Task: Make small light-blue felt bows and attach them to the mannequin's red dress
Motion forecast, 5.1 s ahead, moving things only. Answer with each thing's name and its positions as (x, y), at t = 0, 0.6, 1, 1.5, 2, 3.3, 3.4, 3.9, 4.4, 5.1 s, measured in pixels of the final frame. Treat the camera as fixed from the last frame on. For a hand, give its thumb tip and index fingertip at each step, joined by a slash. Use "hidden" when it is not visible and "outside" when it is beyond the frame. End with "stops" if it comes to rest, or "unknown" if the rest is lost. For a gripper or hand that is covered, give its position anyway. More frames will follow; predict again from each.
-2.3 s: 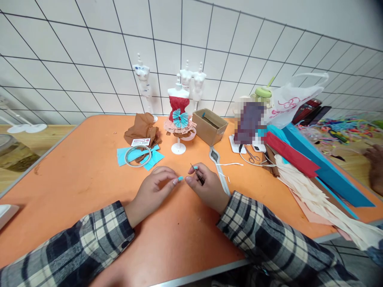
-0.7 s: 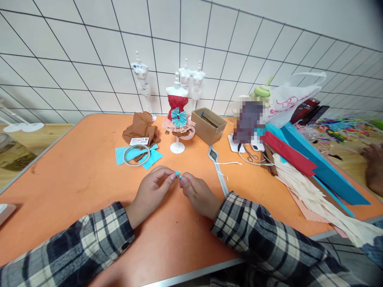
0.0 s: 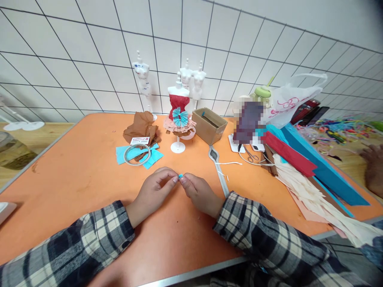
light-blue felt bow: (180, 176) (175, 172) (174, 180) (175, 182) (178, 177) (182, 186) (182, 187) (185, 186) (183, 181) (185, 177)
left hand: (178, 178)/(178, 183) (174, 172)/(180, 174) (179, 179)/(174, 178) (181, 185)/(175, 177) (184, 185)/(181, 188) (183, 188)/(181, 193) (183, 189)/(181, 194) (183, 185)/(183, 186) (180, 177)/(177, 183) (182, 179)/(180, 183)
right hand: (182, 179)/(187, 190) (190, 174)/(191, 172) (190, 173)/(187, 167) (184, 185)/(184, 186) (183, 181)/(184, 183) (186, 186)/(188, 186) (187, 186)/(185, 183) (182, 185)/(182, 183) (182, 179)/(187, 178) (183, 174)/(188, 175)

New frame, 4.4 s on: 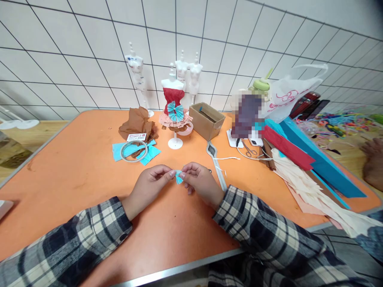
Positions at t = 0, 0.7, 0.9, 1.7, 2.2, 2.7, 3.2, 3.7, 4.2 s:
left hand: (176, 173)/(174, 179) (178, 174)/(177, 179) (177, 176)/(176, 180) (177, 174)/(177, 176) (180, 176)/(176, 173) (181, 179)/(179, 179) (182, 181)/(180, 169) (182, 182)/(180, 183) (181, 181)/(182, 178)

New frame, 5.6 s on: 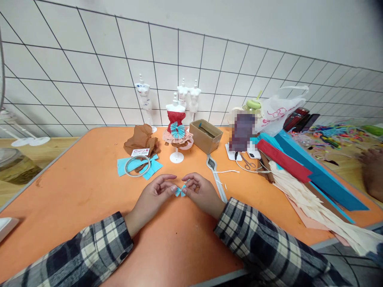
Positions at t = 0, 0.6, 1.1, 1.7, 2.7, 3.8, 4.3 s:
light-blue felt bow: (177, 128) (177, 128) (177, 128) (176, 130) (174, 189) stops
mini mannequin in red dress: (176, 124) (176, 124) (176, 124) (176, 126) (174, 127) (179, 131) (179, 129)
left hand: (177, 187)/(176, 179) (182, 194)/(176, 185) (176, 190)/(173, 182) (177, 150)/(179, 142) (175, 152)/(179, 153) stops
right hand: (183, 191)/(183, 182) (183, 195)/(183, 196) (185, 190)/(184, 191) (182, 131)/(185, 129) (175, 171)/(174, 170) (186, 142)/(188, 143) (184, 138)/(182, 136)

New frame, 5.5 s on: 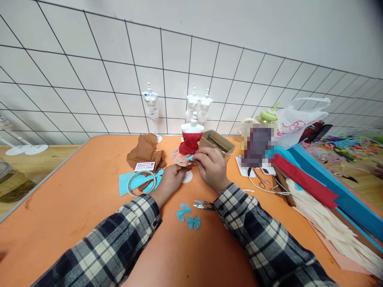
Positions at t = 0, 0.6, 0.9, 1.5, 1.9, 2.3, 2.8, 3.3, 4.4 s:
light-blue felt bow: (190, 158) (189, 161) (190, 172) (204, 215) (204, 215) (201, 217) (188, 218) stops
black-handled thread snips: (205, 205) (205, 205) (205, 205) (209, 209) (213, 214) (219, 214) stops
left hand: (184, 169)/(188, 171) (185, 168)/(188, 171) (185, 169)/(187, 170) (165, 180)/(164, 167) (145, 197)/(150, 186) (188, 234)/(188, 234) (184, 214)/(186, 215) (184, 214)/(187, 214) (184, 219)/(185, 221)
right hand: (197, 158)/(192, 158) (196, 163)/(189, 162) (196, 172)/(193, 169) (207, 202)/(200, 198) (210, 201)/(207, 200) (204, 212)/(206, 212) (192, 212)/(194, 212) (190, 213)/(191, 211) (191, 215)/(191, 204)

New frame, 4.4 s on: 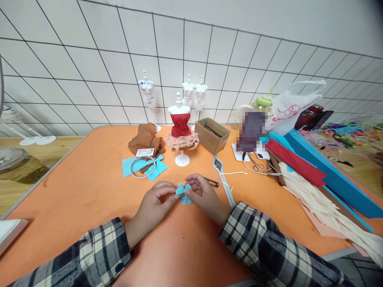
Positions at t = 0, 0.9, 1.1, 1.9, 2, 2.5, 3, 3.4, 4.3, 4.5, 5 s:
light-blue felt bow: (183, 191) (182, 192) (182, 192) (184, 196) (186, 204) (182, 201) (182, 203) (182, 200) (178, 192) (177, 191) (181, 194)
left hand: (179, 194)/(181, 196) (179, 192)/(179, 192) (179, 193)/(178, 190) (183, 199)/(183, 203) (184, 202)/(183, 208) (183, 202)/(184, 202) (183, 200)/(186, 204) (180, 198)/(181, 206) (177, 192)/(178, 198) (176, 192)/(178, 197) (180, 195)/(183, 200)
right hand: (186, 190)/(186, 183) (183, 195)/(185, 188) (184, 192)/(187, 187) (183, 202)/(180, 183) (184, 212)/(174, 200) (185, 202)/(185, 202) (183, 204)/(181, 202) (190, 193)/(186, 193) (183, 199)/(184, 200) stops

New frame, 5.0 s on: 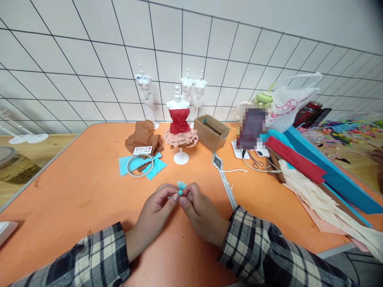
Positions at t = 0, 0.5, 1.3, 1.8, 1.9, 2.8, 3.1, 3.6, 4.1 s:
left hand: (179, 194)/(182, 199) (180, 198)/(183, 202) (178, 197)/(181, 200) (180, 200)/(182, 204) (180, 201)/(182, 205) (179, 198)/(182, 200) (180, 200)/(182, 204) (181, 202)/(184, 206) (183, 204)/(185, 209)
right hand: (181, 199)/(185, 200) (182, 202)/(187, 204) (181, 201)/(187, 204) (181, 202)/(187, 205) (182, 201)/(188, 205) (180, 202)/(187, 205) (181, 203)/(188, 207) (181, 204)/(191, 207) (181, 206)/(190, 209)

